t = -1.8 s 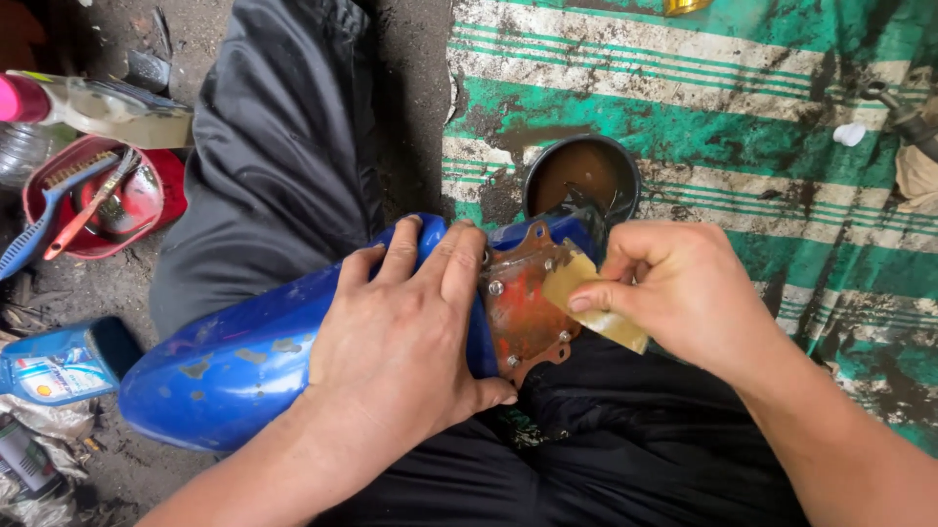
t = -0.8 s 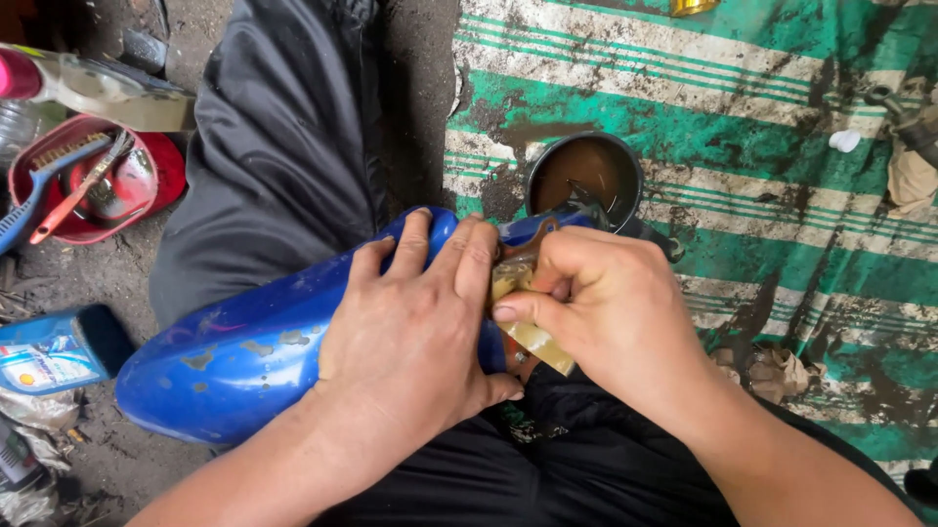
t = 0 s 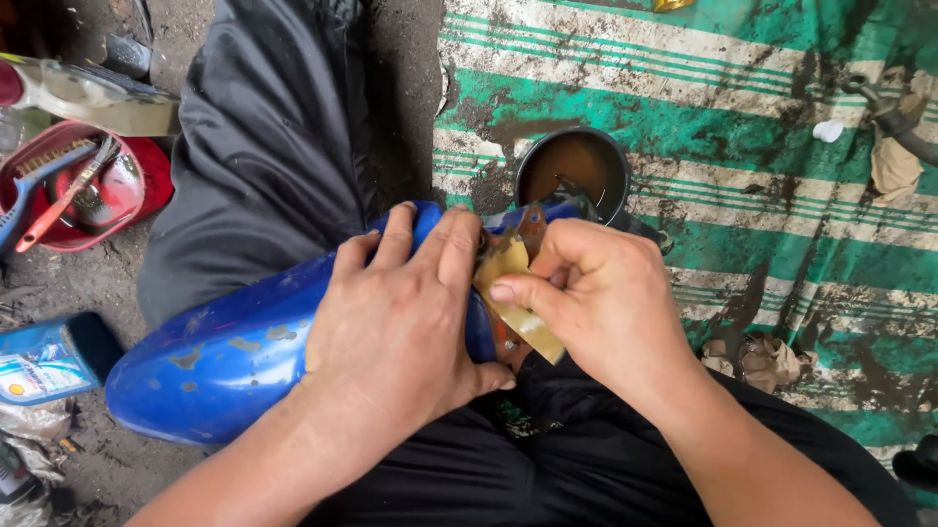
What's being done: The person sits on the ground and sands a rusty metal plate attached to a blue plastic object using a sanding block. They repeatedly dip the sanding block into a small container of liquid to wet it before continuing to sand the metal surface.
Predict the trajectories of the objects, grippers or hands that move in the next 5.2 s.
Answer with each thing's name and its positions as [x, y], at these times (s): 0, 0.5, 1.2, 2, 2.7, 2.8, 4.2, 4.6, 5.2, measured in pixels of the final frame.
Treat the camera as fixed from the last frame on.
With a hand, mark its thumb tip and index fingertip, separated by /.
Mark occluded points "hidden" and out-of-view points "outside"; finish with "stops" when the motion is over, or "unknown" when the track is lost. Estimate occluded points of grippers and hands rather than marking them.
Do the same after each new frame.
yellow sandpaper piece: [514, 297] [521, 320] [526, 316] [558, 158] [573, 249] [529, 282] [578, 276] [570, 272] [505, 309]
blue plastic fender with rusty metal plate: [334, 318] [338, 318] [337, 314] [360, 294] [334, 311] [339, 310] [342, 305] [339, 309] [336, 310]
left hand: [502, 370]/[460, 220] [496, 375]/[457, 212] [495, 369]/[453, 212] [486, 372]/[449, 200] stops
right hand: [505, 293]/[543, 300] [519, 330]/[561, 330] [523, 329]/[564, 308] [568, 167]/[566, 157] [586, 237]/[576, 229] [520, 303]/[531, 261] [573, 301]/[597, 275] [574, 288]/[595, 269] [514, 314]/[547, 285]

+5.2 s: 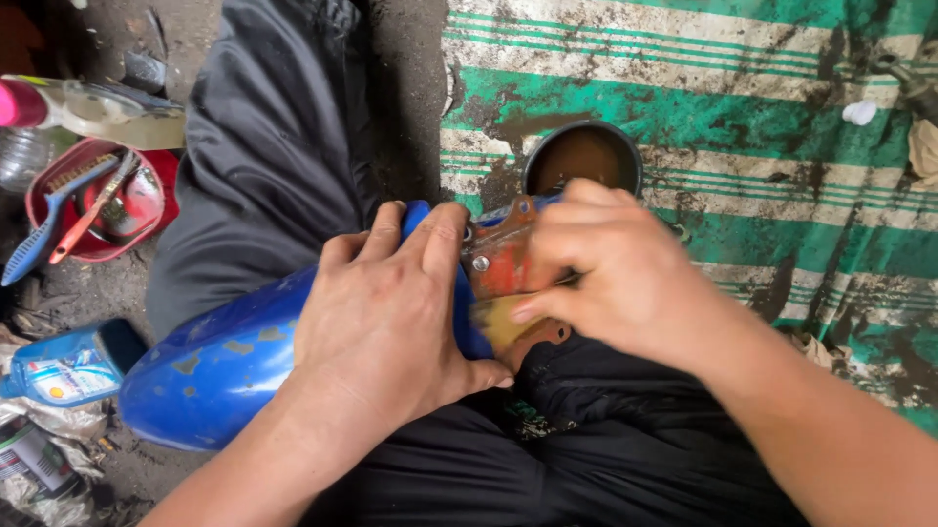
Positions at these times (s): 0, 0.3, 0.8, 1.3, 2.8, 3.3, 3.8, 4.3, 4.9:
yellow sandpaper piece: [509, 316] [561, 290] [622, 251] [593, 284] [623, 295] [564, 312] [550, 314] [535, 292] [541, 322]
right hand: [518, 321]/[552, 292] [570, 299]/[602, 281] [626, 265]/[652, 251] [586, 292]/[610, 273] [661, 273]/[655, 252] [576, 299]/[590, 256] [552, 369]/[547, 309] [568, 367]/[538, 282] [562, 391]/[541, 309]

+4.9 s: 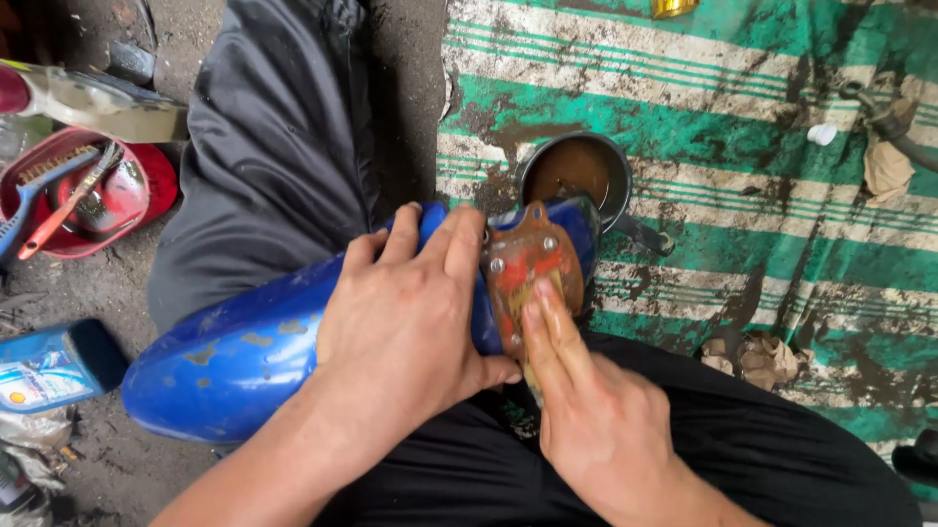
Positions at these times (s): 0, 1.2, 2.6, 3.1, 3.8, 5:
yellow sandpaper piece: [536, 315] [514, 246] [522, 293] [533, 308] [520, 258] [538, 301]
right hand: [555, 382]/[537, 302] [536, 329]/[521, 245] [550, 366]/[524, 291] [556, 381]/[534, 306] [545, 336]/[527, 249] [545, 401]/[534, 310]

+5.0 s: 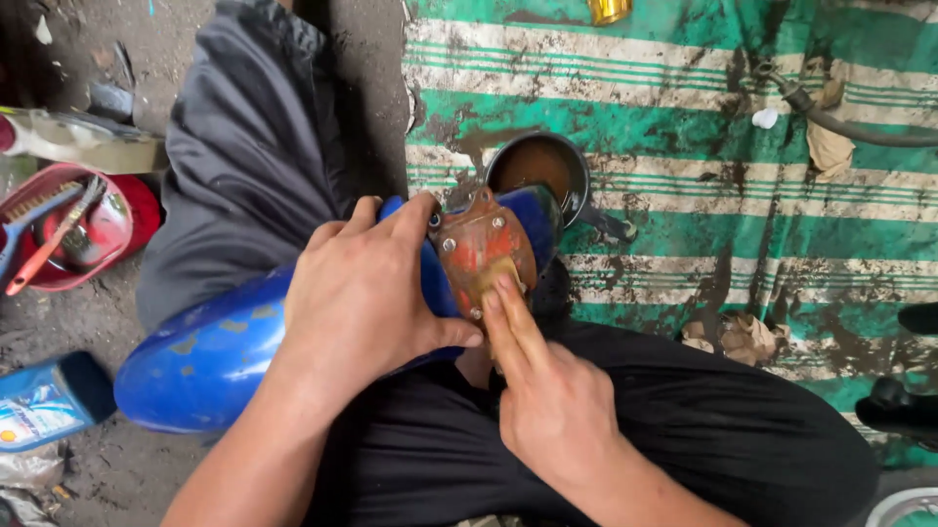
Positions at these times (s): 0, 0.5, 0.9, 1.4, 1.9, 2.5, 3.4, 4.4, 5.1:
yellow sandpaper piece: [500, 285] [509, 280] [512, 265] [502, 276] [512, 253] [522, 255] [527, 164] [469, 206] [530, 235]
right hand: [516, 380]/[495, 293] [512, 374]/[512, 279] [513, 343]/[512, 253] [502, 333]/[493, 265] [522, 302]/[497, 244] [540, 293]/[512, 246] [557, 175]/[528, 153] [504, 274]/[464, 211] [566, 282]/[527, 258]

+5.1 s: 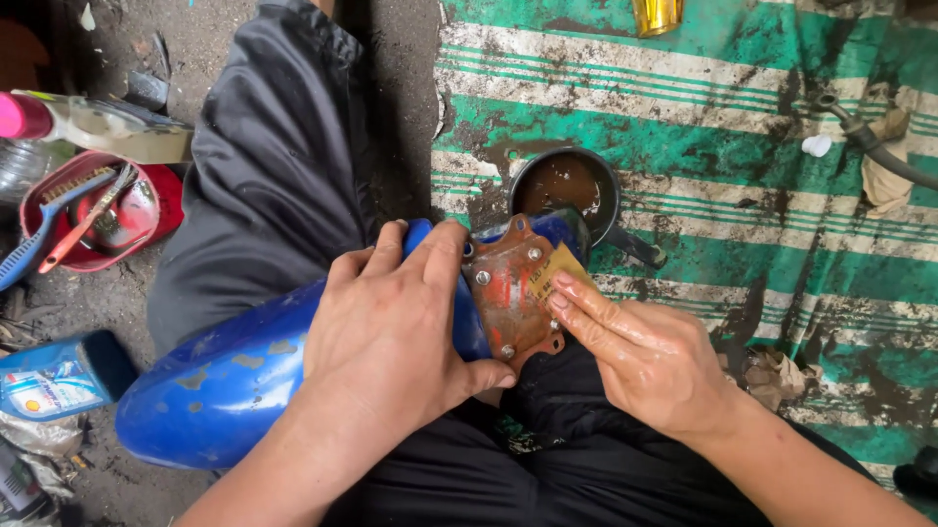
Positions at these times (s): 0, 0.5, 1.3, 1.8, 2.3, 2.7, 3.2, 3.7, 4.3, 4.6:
yellow sandpaper piece: [561, 278] [569, 287] [520, 311] [520, 287] [529, 274] [531, 285] [519, 260] [508, 242] [520, 253] [513, 247]
left hand: [501, 380]/[452, 234] [496, 383]/[452, 235] [493, 372]/[459, 235] [500, 370]/[458, 238] [490, 364]/[456, 236] [498, 374]/[458, 234] [487, 366]/[458, 232] [496, 373]/[458, 237] stops
right hand: [596, 331]/[557, 304] [588, 341]/[555, 304] [521, 401]/[505, 319] [529, 374]/[507, 294] [526, 364]/[510, 277] [528, 374]/[513, 290] [526, 344]/[510, 262] [531, 337]/[505, 249] [538, 362]/[514, 278] [537, 334]/[504, 250]

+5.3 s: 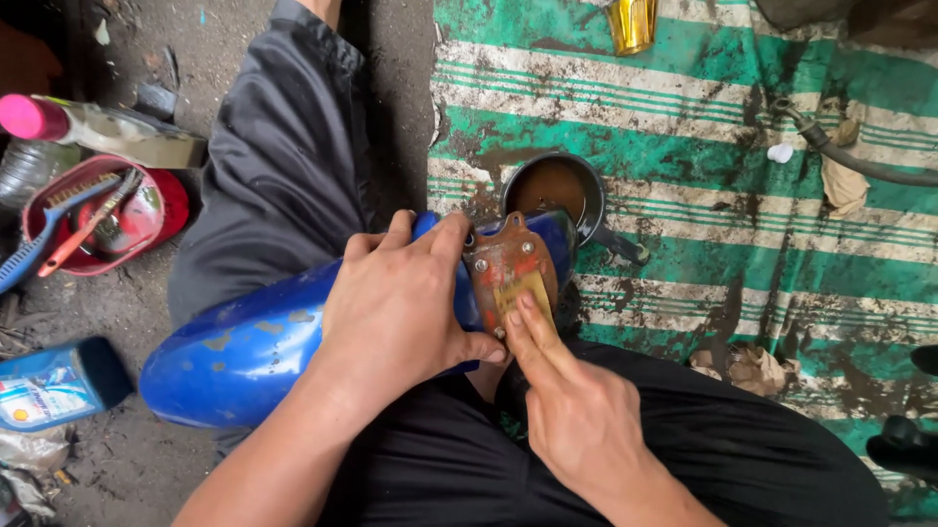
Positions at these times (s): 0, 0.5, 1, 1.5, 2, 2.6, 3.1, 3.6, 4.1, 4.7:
yellow sandpaper piece: [523, 300] [526, 298] [526, 299] [547, 290] [533, 284] [588, 248] [545, 268] [562, 277] [543, 277] [521, 278]
right hand: [541, 388]/[513, 315] [543, 379]/[518, 310] [539, 377]/[515, 314] [547, 373]/[535, 298] [558, 349]/[529, 280] [604, 300]/[591, 267] [549, 312]/[557, 310] [561, 293]/[555, 269] [540, 331]/[527, 283] [517, 346]/[510, 281]

